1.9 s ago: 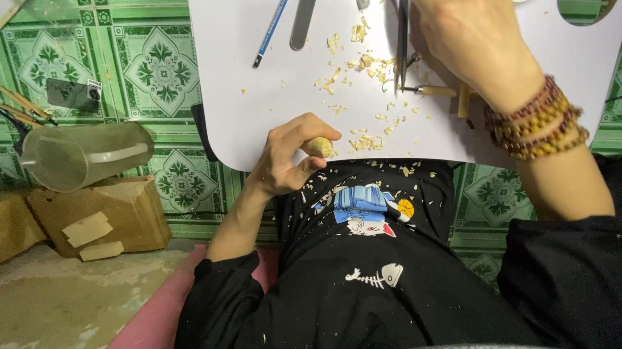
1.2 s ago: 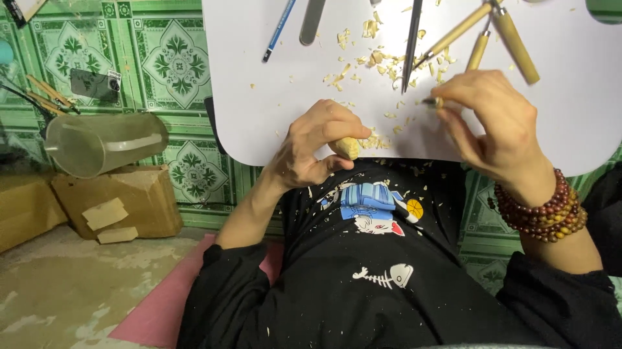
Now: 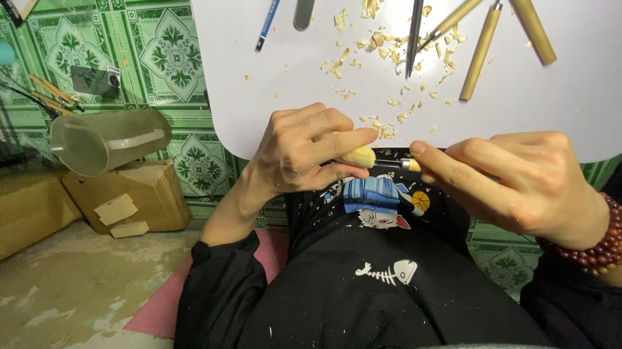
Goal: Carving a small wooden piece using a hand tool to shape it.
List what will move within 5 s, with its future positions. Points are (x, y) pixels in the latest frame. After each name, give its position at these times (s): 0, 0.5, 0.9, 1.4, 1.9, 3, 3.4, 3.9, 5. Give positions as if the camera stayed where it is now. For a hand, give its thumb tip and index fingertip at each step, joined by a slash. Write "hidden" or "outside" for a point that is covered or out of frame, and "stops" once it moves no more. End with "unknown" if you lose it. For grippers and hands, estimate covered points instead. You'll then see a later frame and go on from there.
small pale carved wooden piece: (359, 156) (366, 163) (371, 168) (369, 165) (364, 172) (365, 171) (366, 169) (370, 165) (374, 164)
wooden-handled carving chisel: (416, 166) (416, 174) (418, 175) (410, 178) (420, 196) (421, 193) (419, 187) (416, 179) (410, 175)
left hand: (371, 171)/(374, 138) (377, 176)/(367, 145) (383, 177)/(372, 148) (381, 174)/(380, 151) (374, 185)/(379, 161) (378, 183)/(382, 159) (378, 182)/(383, 156) (382, 176)/(385, 149) (385, 171)/(385, 143)
right hand: (435, 167)/(419, 147) (455, 165)/(420, 152) (446, 172)/(422, 155) (442, 190)/(403, 151) (449, 200)/(419, 165) (441, 200)/(416, 164) (450, 197)/(416, 159) (452, 188)/(414, 155) (458, 178)/(412, 146)

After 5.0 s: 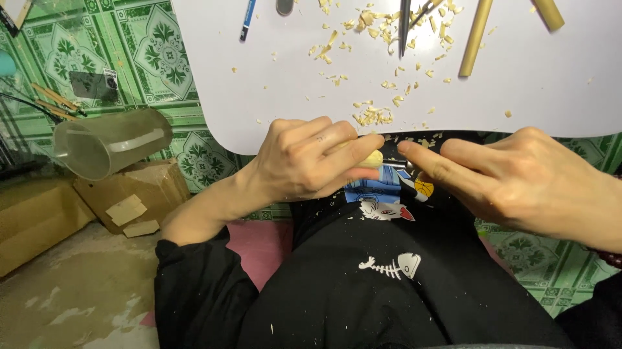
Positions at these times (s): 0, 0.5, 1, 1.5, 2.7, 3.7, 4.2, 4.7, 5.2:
small pale carved wooden piece: (367, 158) (364, 156) (363, 156) (363, 164) (358, 166) (368, 167) (366, 160) (313, 149) (342, 179)
wooden-handled carving chisel: (408, 166) (407, 163) (407, 167) (406, 173) (426, 187) (414, 186) (413, 173) (567, 202) (488, 149)
left hand: (380, 164)/(377, 135) (377, 161)/(373, 133) (377, 164)/(372, 134) (376, 171)/(372, 143) (373, 162)/(367, 158) (362, 151)/(382, 164) (365, 147)/(380, 151) (326, 143)/(316, 135) (357, 186)/(351, 160)
right hand: (461, 166)/(408, 136) (443, 166)/(402, 137) (439, 169)/(401, 140) (449, 174)/(407, 145) (464, 201)/(429, 171) (481, 184)/(418, 160) (481, 169)/(413, 155) (528, 166)/(548, 214) (473, 149)/(457, 121)

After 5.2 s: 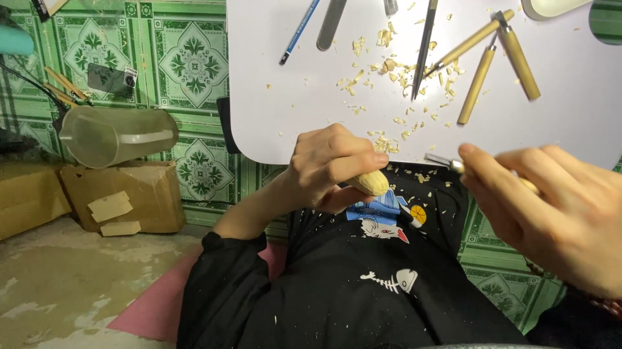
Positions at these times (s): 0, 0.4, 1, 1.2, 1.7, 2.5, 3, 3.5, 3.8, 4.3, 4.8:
small pale carved wooden piece: (370, 181) (377, 184) (385, 179) (384, 176) (395, 170) (398, 174) (399, 192) (409, 211) (409, 208) (409, 208) (393, 212)
wooden-handled carving chisel: (491, 175) (449, 192) (482, 217) (447, 203) (437, 187) (455, 191) (492, 206) (506, 251) (507, 251) (500, 261) (519, 243)
left hand: (382, 189)/(382, 165) (386, 193)/(389, 172) (400, 180)/(399, 171) (398, 172)/(402, 170) (403, 173)/(410, 156) (402, 196)/(422, 166) (404, 215)/(425, 181) (412, 235)/(427, 195) (414, 231)/(429, 193) (413, 229)/(427, 191) (388, 240)/(408, 205)
right hand: (478, 175)/(469, 149) (463, 195)/(452, 171) (468, 218)/(451, 192) (468, 215)/(452, 189) (476, 190)/(449, 165) (496, 235)/(489, 210) (518, 219)/(507, 199) (503, 263)/(485, 235) (488, 248)/(473, 232) (477, 263)/(466, 239) (541, 264)/(507, 232)

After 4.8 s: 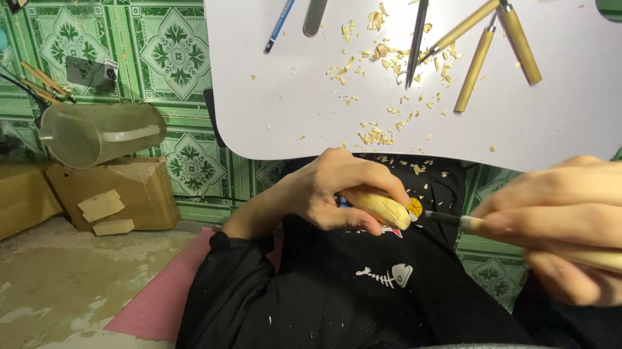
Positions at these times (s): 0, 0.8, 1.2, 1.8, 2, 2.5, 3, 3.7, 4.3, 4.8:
small pale carved wooden piece: (385, 208) (384, 213) (385, 206) (381, 197) (376, 192) (367, 200) (366, 191) (354, 148) (343, 130) (363, 137)
wooden-handled carving chisel: (515, 236) (508, 257) (525, 258) (524, 222) (557, 89) (442, 63) (471, 66) stops
wooden-handled carving chisel: (475, 66) (475, 66) (475, 66) (475, 66) (475, 66) (475, 66) (475, 66) (475, 66) (513, 68) (511, 104)
left hand: (379, 238)/(400, 201) (377, 231)/(400, 212) (382, 219)/(403, 204) (378, 213)/(398, 202) (365, 210)/(390, 191) (358, 217)/(374, 192) (366, 213)/(368, 184) (372, 165)/(359, 139) (360, 140)/(362, 126) (381, 155)/(383, 133)
right hand: (538, 258)/(502, 226) (466, 260)/(448, 246) (456, 238)/(438, 229) (474, 219)/(446, 210) (530, 112)/(521, 118) (460, 58)/(443, 33) (496, 47)/(482, 20) (501, 48)/(510, 16) (501, 61)/(509, 49) (507, 80)/(507, 61)

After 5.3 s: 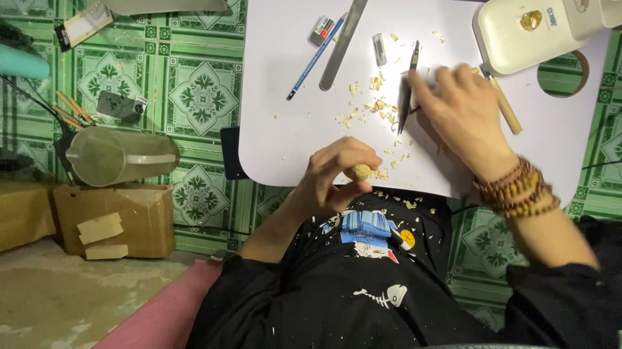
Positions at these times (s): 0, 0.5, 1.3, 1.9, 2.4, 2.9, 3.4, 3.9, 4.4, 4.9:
small pale carved wooden piece: (359, 173) (364, 188) (376, 196) (377, 199) (375, 204) (376, 208) stops
black-handled craft knife: (408, 89) (485, 144) (476, 239) (476, 239) (480, 237) (478, 254) (467, 264) (460, 267) (468, 241) (469, 229)
left hand: (372, 185)/(375, 168) (379, 205)/(381, 180) (400, 218)/(392, 189) (403, 218)/(389, 195) (403, 227)/(381, 208) (403, 236)/(372, 217) (399, 236)/(370, 219) (399, 237)/(372, 220) (401, 232)/(372, 220) (404, 234)/(380, 225)
right hand: (429, 90)/(421, 68) (464, 132)/(457, 114) (417, 230)/(423, 213) (413, 225)/(416, 214) (409, 236)/(410, 223) (409, 250)/(406, 233) (404, 251)/(404, 231) (404, 251)/(404, 231) (415, 242)/(411, 222) (414, 230)/(410, 219)

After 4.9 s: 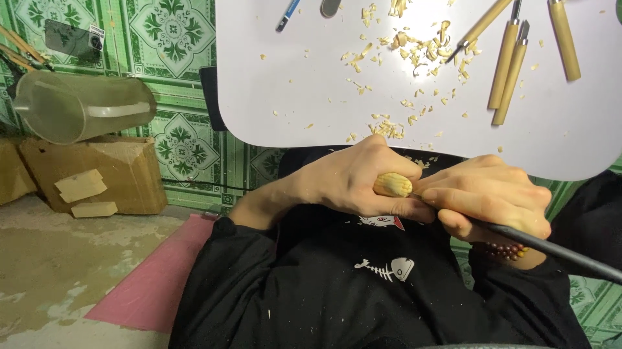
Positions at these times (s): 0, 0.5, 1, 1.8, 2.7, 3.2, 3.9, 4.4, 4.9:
small pale carved wooden piece: (393, 184) (397, 183) (377, 162) (377, 160) (369, 148) (385, 158) (367, 138) (365, 130) (349, 123)
black-handled craft knife: (520, 237) (502, 258) (521, 190) (459, 176) (461, 191) (463, 183) (437, 146) (441, 130) (442, 131)
left hand: (421, 219)/(393, 205) (423, 212)/(382, 197) (430, 191)/(435, 157) (436, 168)/(445, 156) (430, 154)/(431, 150) (443, 172)/(453, 154) (432, 160)/(427, 132) (433, 139)/(434, 114) (415, 118)/(417, 112)
right hand: (436, 218)/(430, 202) (434, 231)/(431, 203) (468, 182)/(493, 168) (458, 166)/(427, 149) (436, 175)/(446, 163) (437, 171)/(449, 158) (442, 157)/(450, 139) (452, 147)/(449, 133) (452, 148)/(453, 129)

